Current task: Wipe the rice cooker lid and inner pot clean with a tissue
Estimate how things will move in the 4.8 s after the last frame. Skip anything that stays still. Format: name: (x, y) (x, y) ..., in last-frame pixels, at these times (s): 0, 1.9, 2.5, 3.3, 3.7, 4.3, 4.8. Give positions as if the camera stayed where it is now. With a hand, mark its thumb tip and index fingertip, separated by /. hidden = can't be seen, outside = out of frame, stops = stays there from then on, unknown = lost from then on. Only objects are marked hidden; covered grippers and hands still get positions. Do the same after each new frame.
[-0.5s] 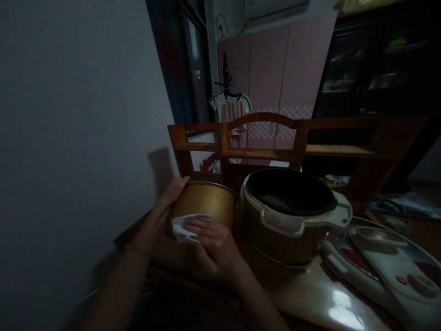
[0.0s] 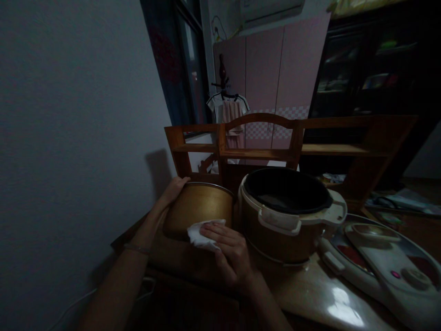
golden inner pot: (198, 210) (200, 214) (205, 216) (207, 218) (208, 217) (207, 216) (204, 214)
white tissue: (202, 234) (238, 237) (243, 229) (239, 222) (237, 221) (229, 221) (240, 221)
left hand: (189, 181)/(191, 187) (185, 182)/(184, 193) (191, 181)/(190, 193) (196, 182)/(195, 192) stops
right hand: (217, 254)/(199, 238) (243, 233)/(239, 237) (248, 231)/(240, 240) (242, 231)/(235, 251) (237, 235)/(224, 236) (229, 242)/(224, 221) (249, 236)/(235, 221)

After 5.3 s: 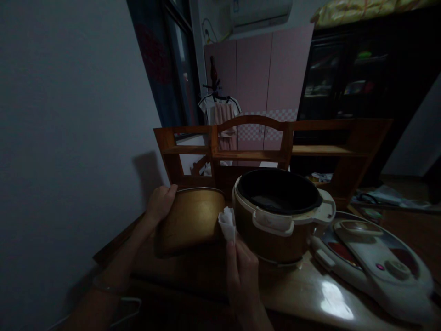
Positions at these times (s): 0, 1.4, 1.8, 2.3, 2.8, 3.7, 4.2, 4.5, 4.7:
golden inner pot: (191, 221) (178, 232) (182, 232) (178, 226) (181, 223) stops
white tissue: (227, 223) (193, 241) (221, 232) (229, 233) (223, 213) (218, 214) (222, 216) hidden hidden
left hand: (176, 186)/(177, 199) (200, 189)/(189, 200) (200, 190)/(189, 202) (183, 184)/(173, 202) (182, 184)/(170, 201) stops
right hand: (231, 244)/(222, 231) (198, 268)/(190, 245) (226, 253)/(214, 242) (235, 248)/(226, 264) (225, 236)/(221, 213) (220, 235)/(218, 216) (225, 229)/(213, 228) unknown

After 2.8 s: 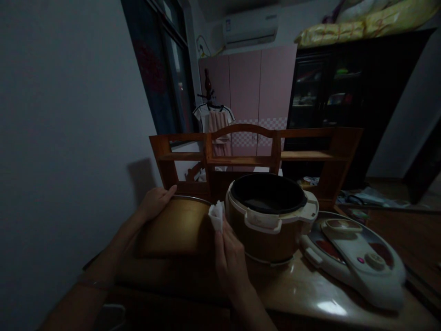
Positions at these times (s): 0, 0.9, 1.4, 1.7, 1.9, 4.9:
left hand: (177, 189)/(166, 206) (177, 189)/(163, 205) (176, 189)/(163, 206) (176, 189)/(162, 206) (177, 188)/(164, 205) (181, 180)/(171, 190)
right hand: (219, 236)/(215, 215) (215, 237)/(212, 219) (219, 231)/(208, 231) unknown

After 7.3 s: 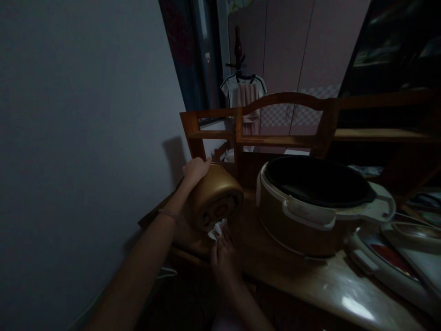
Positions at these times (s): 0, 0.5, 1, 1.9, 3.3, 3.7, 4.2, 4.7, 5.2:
white tissue: (218, 229) (246, 199) (225, 202) (218, 223) (226, 212) (220, 203) (236, 198) (232, 210) (228, 221)
right hand: (217, 245)/(213, 231) (241, 218)/(240, 202) (220, 221)/(220, 204) (218, 241)/(212, 225) (218, 226)/(221, 211) (213, 226)/(215, 206) (229, 214)/(233, 198) unknown

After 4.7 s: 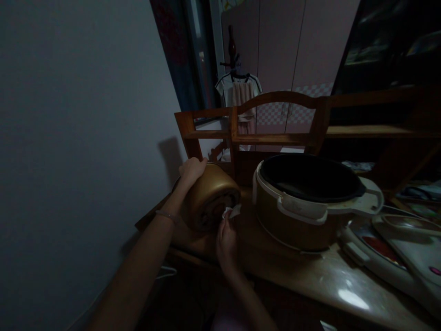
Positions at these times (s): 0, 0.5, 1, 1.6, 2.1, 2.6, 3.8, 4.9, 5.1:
white tissue: (228, 208) (225, 220) (229, 216) (238, 210) (233, 216) (234, 216) (224, 194) (195, 220) (194, 228)

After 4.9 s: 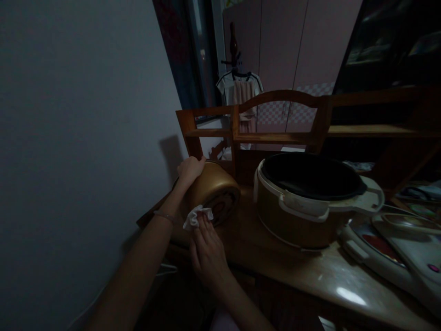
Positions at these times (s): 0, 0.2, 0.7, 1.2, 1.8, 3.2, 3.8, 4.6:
white tissue: (196, 217) (196, 225) (223, 222) (236, 213) (232, 209) (227, 210) (217, 205) (224, 205)
right hand: (197, 245)/(192, 221) (197, 252)/(190, 230) (219, 240)/(218, 222) (222, 222)/(228, 210) (213, 226)/(225, 208) (209, 229)/(223, 208) (200, 234)/(212, 206) (205, 231)/(220, 206)

